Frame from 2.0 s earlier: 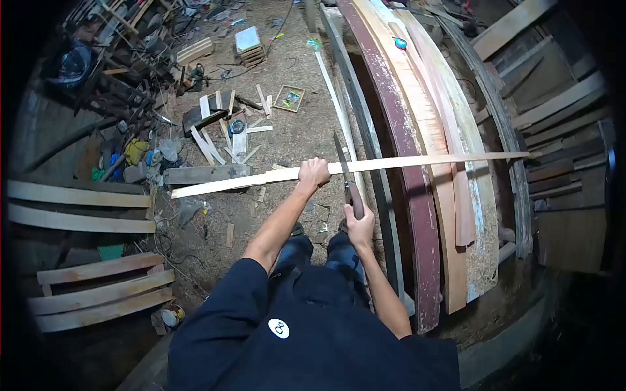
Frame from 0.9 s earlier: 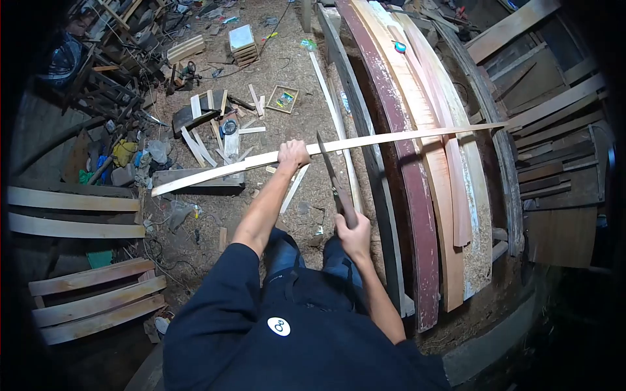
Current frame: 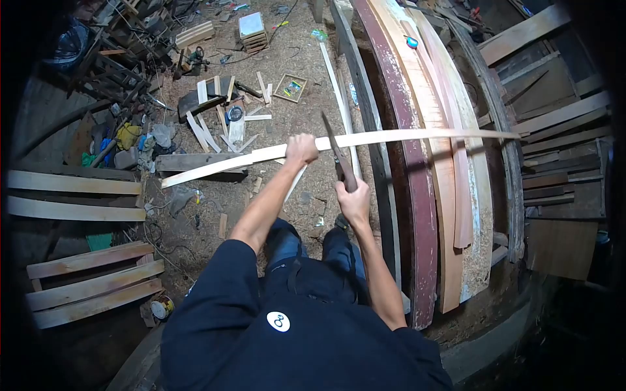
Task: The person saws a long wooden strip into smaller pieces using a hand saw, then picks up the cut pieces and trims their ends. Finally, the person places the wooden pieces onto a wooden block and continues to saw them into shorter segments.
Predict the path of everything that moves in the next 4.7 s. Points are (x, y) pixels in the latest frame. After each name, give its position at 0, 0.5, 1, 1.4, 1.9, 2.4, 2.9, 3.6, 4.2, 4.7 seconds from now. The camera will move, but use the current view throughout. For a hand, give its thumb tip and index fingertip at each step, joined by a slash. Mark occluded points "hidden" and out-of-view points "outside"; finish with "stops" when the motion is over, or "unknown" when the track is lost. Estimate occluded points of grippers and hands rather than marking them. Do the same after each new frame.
hand saw with wooden handle: (339, 156) (342, 165) (345, 170) (350, 164) (343, 159) (339, 154) (334, 164) (334, 154) (327, 149) (328, 169)
long pale wooden strip: (362, 138) (363, 151) (362, 149) (359, 136) (360, 137) (356, 134) (353, 129) (352, 125) (349, 126) (426, 120)
left hand: (313, 149)/(311, 148) (316, 155)/(315, 153) (319, 157)/(317, 155) (320, 150)/(316, 148) (315, 151)/(311, 149) (309, 149)/(304, 147) (304, 144)/(299, 143) (303, 141)/(300, 139) (298, 142)/(295, 142) (297, 134)/(292, 132)
right hand: (341, 182)/(345, 188) (341, 190)/(342, 197) (348, 197)/(351, 203) (352, 190)/(354, 192) (346, 186)/(350, 186) (345, 182)/(348, 186) (341, 192)/(343, 193) (339, 186)/(342, 189) (334, 176)/(335, 175) (338, 197)/(341, 193)

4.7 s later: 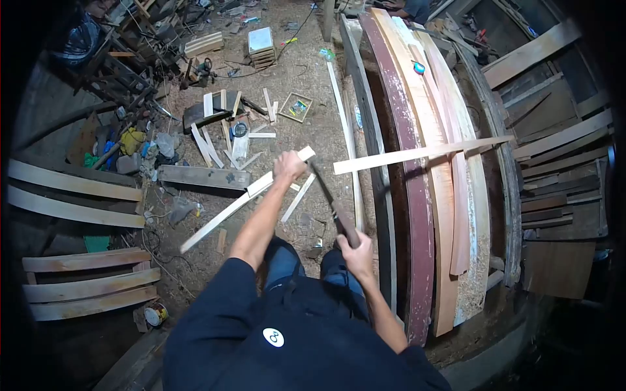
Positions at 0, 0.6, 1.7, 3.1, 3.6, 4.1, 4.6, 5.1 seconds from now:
hand saw with wooden handle: (333, 205) (328, 155) (305, 152) (296, 151) (282, 154) (277, 155) (268, 154) (264, 151)
shorter pale wooden strips, stacked: (250, 194) (244, 193) (256, 203) (267, 183) (275, 177) (290, 189) (289, 191) (284, 187)
left hand: (303, 164)/(298, 161) (299, 172)/(296, 169) (292, 174)/(283, 172) (280, 156)/(278, 163) (269, 146)/(257, 149) (261, 175)/(269, 159) (255, 175)/(265, 160) (242, 175)/(246, 161)
right hand: (341, 233)/(344, 228) (313, 172)/(320, 170) (288, 178)/(296, 176) (278, 194)/(294, 182) (277, 186)/(286, 180) (273, 175)/(281, 157) (271, 177)/(277, 164) (263, 176)/(273, 163)

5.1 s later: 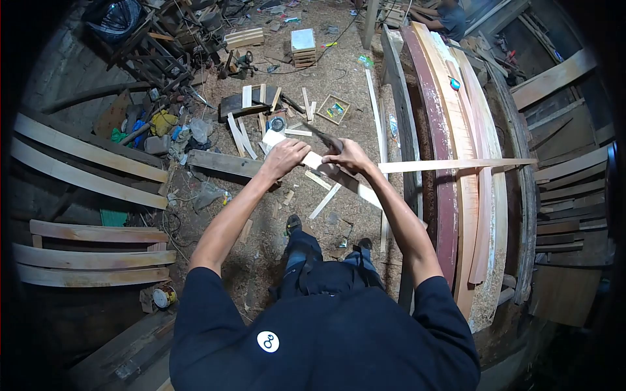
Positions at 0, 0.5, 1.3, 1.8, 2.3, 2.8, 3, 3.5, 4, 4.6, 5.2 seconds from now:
hand saw with wooden handle: (326, 140) (325, 133) (308, 119) (308, 115) (307, 143) (302, 145) (297, 151) (305, 135) (302, 136) (299, 142) (309, 131)
shorter pale wooden strips, stacked: (340, 176) (337, 165) (318, 148) (318, 148) (311, 131) (308, 129) (295, 123) (315, 127) (293, 113) (298, 116) (319, 123)
left hand: (301, 160)/(307, 147) (296, 166)/(295, 152) (302, 158)/(299, 143) (299, 150)/(298, 153) (284, 142)/(282, 141) (283, 137)/(283, 143) (275, 131)/(274, 136) (291, 134)/(289, 138) (277, 126)/(276, 129) (276, 123)/(276, 129) (296, 128)/(295, 133)
right hand: (323, 163)/(332, 153) (328, 172)/(338, 157) (318, 154)/(324, 143) (319, 156)/(331, 145) (315, 169)/(325, 175) (310, 173)/(318, 178) (309, 185)/(316, 181) (313, 162)/(318, 164) (316, 170)/(320, 172) (311, 175)/(314, 171) (320, 169)/(324, 170)

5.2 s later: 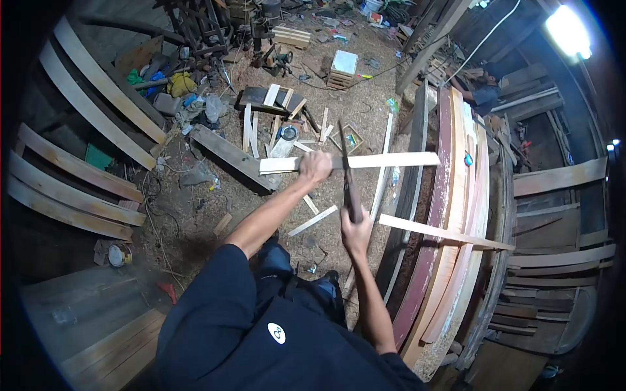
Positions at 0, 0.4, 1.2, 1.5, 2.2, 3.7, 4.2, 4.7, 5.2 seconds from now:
hand saw with wooden handle: (347, 172) (343, 185) (337, 171) (342, 167) (338, 187) (331, 178) (345, 185) (336, 189) (326, 192)
shorter pale wooden strips, stacked: (349, 161) (342, 162) (339, 160) (346, 163) (332, 141) (327, 155) (349, 175) (339, 165) (322, 153)
left hand: (327, 158)/(322, 161) (320, 163)/(317, 169) (317, 158)/(313, 160) (320, 158)/(316, 161) (312, 141)/(307, 145) (305, 155)/(302, 159) (324, 168)/(320, 172) (313, 163)/(310, 168) (300, 153)/(298, 158)
right hand: (345, 211)/(347, 213) (342, 220)/(344, 223) (335, 204)/(338, 207) (338, 200)/(340, 202) (336, 225)/(340, 222) (332, 211)/(334, 210) (339, 217)/(342, 219) (332, 221)/(336, 218) (325, 227)/(329, 217)

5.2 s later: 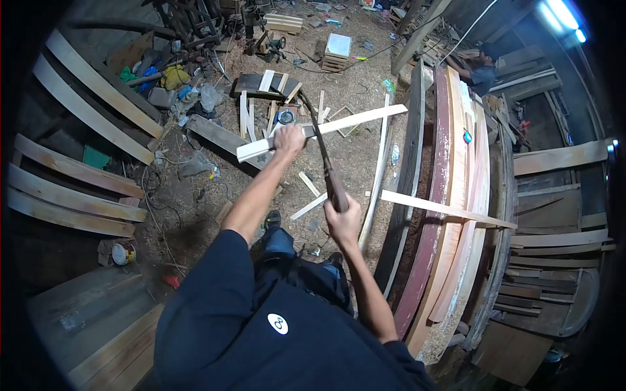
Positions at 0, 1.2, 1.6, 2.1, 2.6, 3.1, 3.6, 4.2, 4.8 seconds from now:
hand saw with wooden handle: (327, 164) (338, 166) (334, 162) (346, 156) (338, 164) (333, 174) (334, 150) stops
shorter pale wooden strips, stacked: (321, 129) (335, 144) (329, 137) (346, 147) (343, 147) (339, 140) (340, 136) (337, 138) (334, 131)
left hand: (298, 131)/(296, 136) (312, 144)/(309, 149) (307, 141)/(303, 144) (318, 145)/(315, 150) (311, 146)/(309, 153) (307, 140)/(306, 148) (310, 137)/(307, 142) (312, 138)/(310, 142) (309, 131)/(306, 135)
right hand: (327, 200)/(331, 190) (338, 200)/(341, 199) (334, 197)/(337, 192) (341, 193)/(342, 193) (336, 203)/(341, 197) (330, 214)/(335, 213) (332, 187)/(336, 185) (338, 185)/(341, 185) (338, 180)/(341, 179)

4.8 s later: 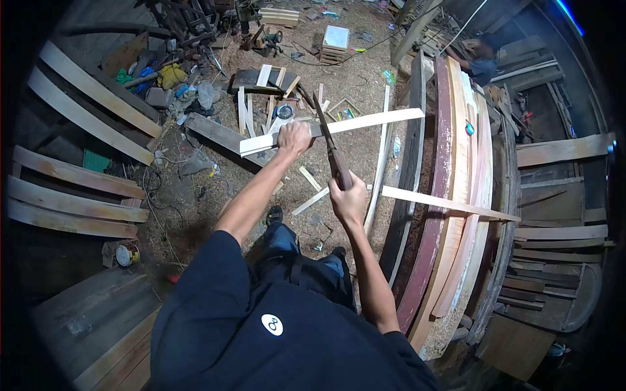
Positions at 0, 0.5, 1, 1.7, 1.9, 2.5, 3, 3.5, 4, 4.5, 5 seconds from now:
hand saw with wooden handle: (332, 147) (333, 159) (338, 149) (351, 158) (361, 159) (368, 134) (348, 155) (361, 157) (356, 163) (348, 160) (338, 152)
shorter pale wooden strips, stacked: (331, 128) (329, 125) (339, 140) (344, 156) (356, 160) (350, 176) (341, 182) (346, 184) (351, 154) (346, 148) (339, 141)
left hand: (305, 129)/(302, 133) (306, 128)/(303, 131) (317, 139)/(312, 140) (309, 161)/(308, 161) (321, 161)/(318, 162) (315, 170)/(316, 166) (323, 186)/(318, 179) (325, 184)/(322, 178) (320, 157)/(320, 154) (319, 148)/(321, 150) (315, 143)/(313, 146)
right hand: (335, 180)/(337, 180) (333, 197)/(336, 196) (336, 180)/(340, 184) (344, 199)/(349, 200) (354, 199)/(358, 201) (351, 186)/(369, 173) (353, 190)/(363, 190) (364, 195)/(370, 194) (355, 196)/(357, 201) (351, 193)/(354, 198) (341, 183)/(343, 183)

